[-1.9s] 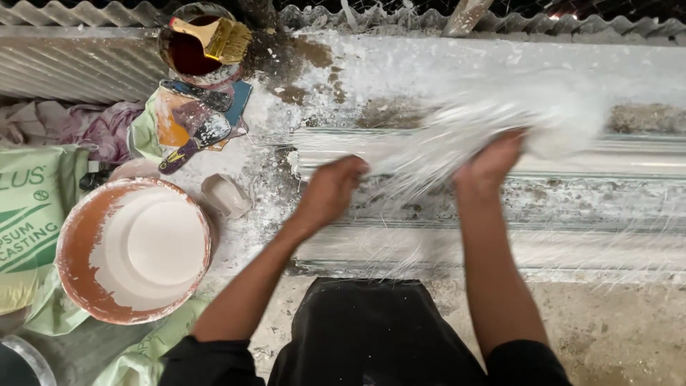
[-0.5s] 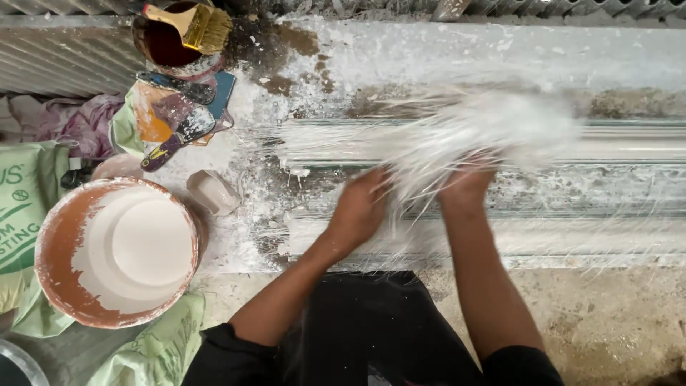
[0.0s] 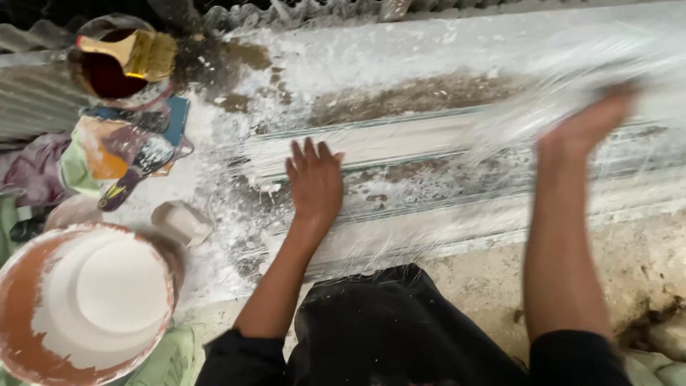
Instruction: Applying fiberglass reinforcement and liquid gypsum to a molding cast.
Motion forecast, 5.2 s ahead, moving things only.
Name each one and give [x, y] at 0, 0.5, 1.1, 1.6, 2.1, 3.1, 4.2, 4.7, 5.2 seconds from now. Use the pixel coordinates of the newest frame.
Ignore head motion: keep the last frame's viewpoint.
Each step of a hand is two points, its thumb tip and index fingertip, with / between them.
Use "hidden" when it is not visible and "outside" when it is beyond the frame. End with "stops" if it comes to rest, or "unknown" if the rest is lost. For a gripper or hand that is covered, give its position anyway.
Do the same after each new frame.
bundle of white fiberglass strands: [579, 91] [616, 63] [650, 58] [623, 80] [632, 100] [661, 79] outside outside outside
left hand: [345, 154]/[329, 144] [400, 159]/[401, 159] [354, 144]/[345, 147] [522, 140]/[523, 135] [541, 132]/[525, 114] [394, 123]/[358, 103] [610, 111]/[607, 114] [652, 121]/[634, 124] [545, 108]/[528, 94]
right hand: [632, 82]/[608, 56] outside outside/[679, 24] [645, 73]/[613, 58] [676, 98]/[649, 73] [682, 75]/[648, 59] outside outside outside

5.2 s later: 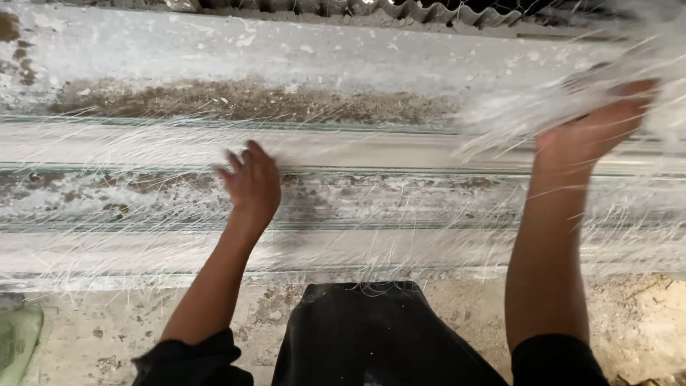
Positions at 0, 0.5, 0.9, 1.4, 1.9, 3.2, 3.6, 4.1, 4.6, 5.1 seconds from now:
bundle of white fiberglass strands: [590, 96] [598, 101] [532, 141] outside [680, 137] outside outside outside outside outside
left hand: [276, 161]/[255, 144] [350, 157]/[353, 155] [383, 163]/[368, 134] [385, 154]/[382, 156] [352, 156]/[336, 142] [378, 163]/[363, 158] [473, 188]/[479, 185] [526, 185]/[525, 158] [456, 165]/[445, 147] [457, 190]/[456, 187]
right hand: [651, 115]/[645, 79] [651, 75]/[637, 37] [610, 143]/[602, 116] outside outside outside outside outside outside outside

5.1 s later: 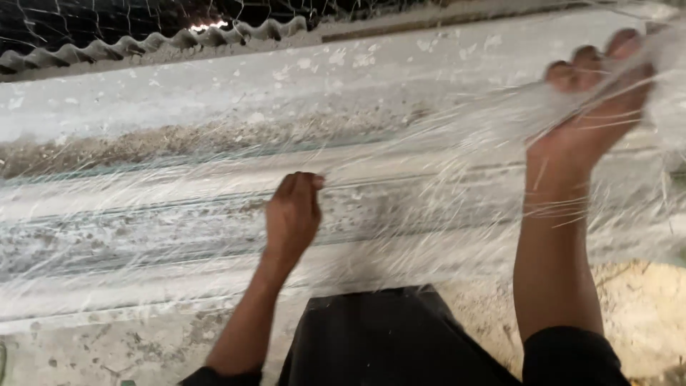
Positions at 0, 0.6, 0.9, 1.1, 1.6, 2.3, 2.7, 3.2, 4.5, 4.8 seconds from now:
bundle of white fiberglass strands: [590, 96] [576, 112] [647, 115] [551, 128] [670, 130] outside outside outside outside outside
left hand: [311, 181]/[313, 179] [363, 193]/[367, 191] [315, 174]/[300, 164] [415, 192]/[406, 165] [368, 174]/[346, 155] [405, 147]/[398, 146] [494, 188]/[498, 177] [518, 161]/[508, 137] [481, 158]/[454, 138] [620, 186]/[617, 178]
right hand: [644, 59]/[607, 69] [600, 92]/[561, 92] outside/[649, 102] [552, 122]/[532, 102] outside/[679, 109] outside outside outside outside outside

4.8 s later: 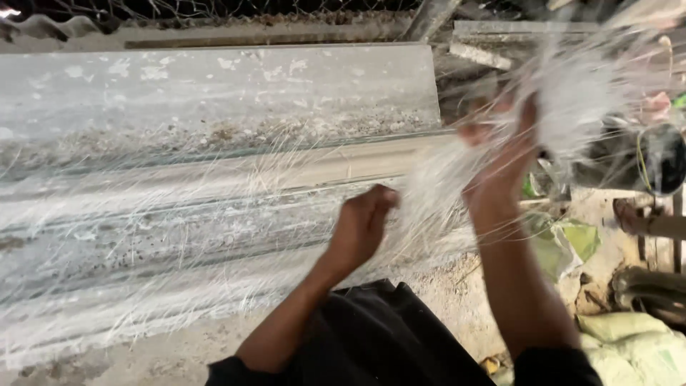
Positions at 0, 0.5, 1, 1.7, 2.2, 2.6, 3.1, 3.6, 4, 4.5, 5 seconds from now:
bundle of white fiberglass strands: [520, 123] [525, 130] [579, 70] [563, 90] [605, 66] [555, 115] [590, 135] [630, 124] [590, 143] [619, 115] [681, 160]
left hand: [381, 200]/[385, 193] [379, 190]/[364, 163] [299, 171]/[284, 172] [328, 169]/[301, 148] [334, 160]/[328, 165] [420, 174]/[417, 169] [418, 152]/[403, 138] [376, 158]/[366, 162] [405, 156]/[397, 130] [402, 155]/[393, 160] [371, 162]/[367, 157]
right hand: [551, 103]/[527, 81] [547, 100]/[525, 92] [614, 51]/[586, 32] [578, 68]/[550, 56] outside/[646, 55] [568, 110]/[556, 90] [600, 121]/[568, 108] [664, 114]/[641, 109] [592, 137]/[567, 126] [639, 91]/[607, 89] outside/[665, 144]

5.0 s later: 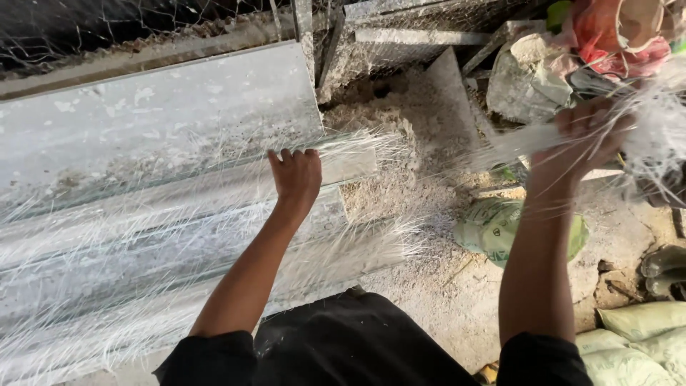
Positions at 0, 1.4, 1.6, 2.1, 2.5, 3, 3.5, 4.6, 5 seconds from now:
bundle of white fiberglass strands: [616, 129] [359, 163] [256, 185] outside outside outside outside outside outside
left hand: [308, 164]/[305, 159] outside [39, 232]/[23, 215] outside outside outside outside outside outside
right hand: [634, 118]/[598, 114] [359, 149]/[345, 126] [248, 169]/[236, 149] outside unknown

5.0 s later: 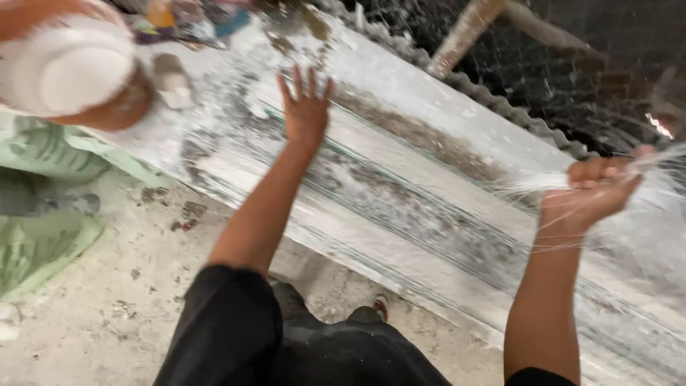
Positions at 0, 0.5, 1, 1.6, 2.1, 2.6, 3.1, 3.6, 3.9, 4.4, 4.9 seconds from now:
bundle of white fiberglass strands: [606, 177] [266, 107] outside outside hidden hidden hidden hidden hidden hidden hidden
small white plastic scoop: [171, 80] [171, 80] [171, 80] [171, 80] [171, 80] [171, 80] [171, 80] [171, 80] [189, 100] outside [59, 18]
left hand: [322, 107]/[324, 86] [114, 220]/[130, 204] outside outside outside outside [134, 274]/[137, 275] [214, 141]/[219, 135] [213, 117]/[227, 125] [210, 83]/[221, 74] [168, 110]/[162, 81]
right hand: [644, 175]/[623, 158] [256, 93]/[244, 89] outside outside outside outside outside/[208, 370] [288, 343]/[311, 328] [312, 307]/[327, 297] [327, 212]/[333, 201] [318, 201]/[323, 188]

